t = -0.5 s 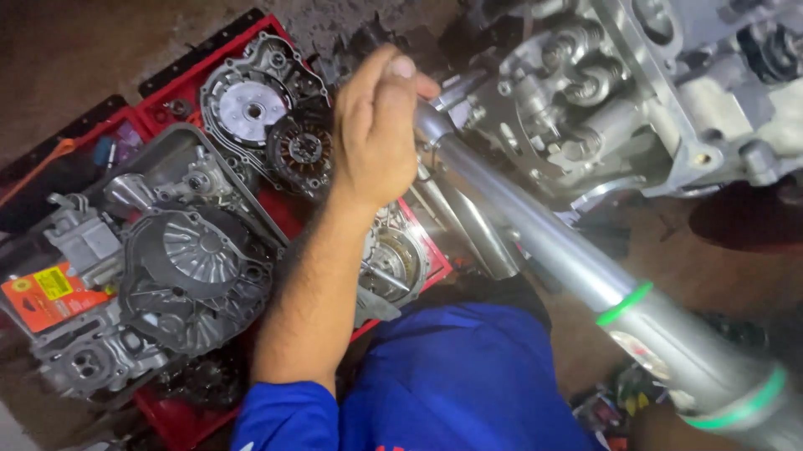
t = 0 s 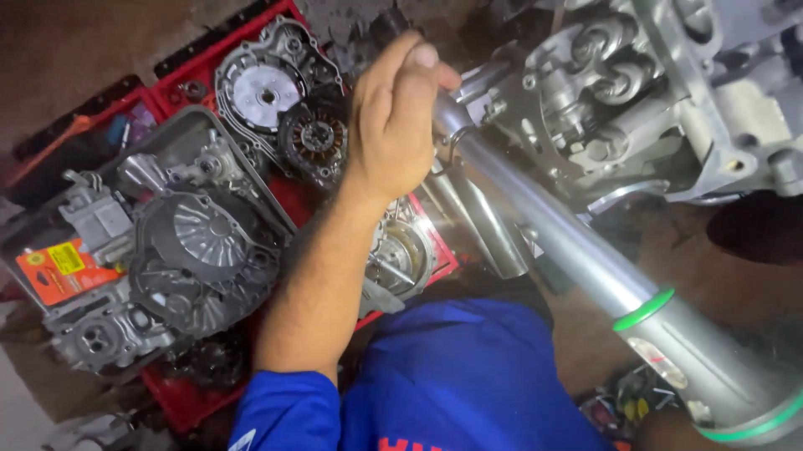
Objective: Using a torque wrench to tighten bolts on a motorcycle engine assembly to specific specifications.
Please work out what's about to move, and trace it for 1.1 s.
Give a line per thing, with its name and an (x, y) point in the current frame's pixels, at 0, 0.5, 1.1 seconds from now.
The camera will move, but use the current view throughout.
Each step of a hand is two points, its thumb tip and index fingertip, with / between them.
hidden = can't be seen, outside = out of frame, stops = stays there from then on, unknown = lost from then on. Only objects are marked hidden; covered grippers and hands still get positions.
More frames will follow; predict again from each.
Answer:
silver torque wrench with green rings and black grip: (620, 288) (547, 375) (454, 363)
left hand: (422, 51)/(451, 79) (258, 248)/(319, 229) (385, 381)/(389, 362)

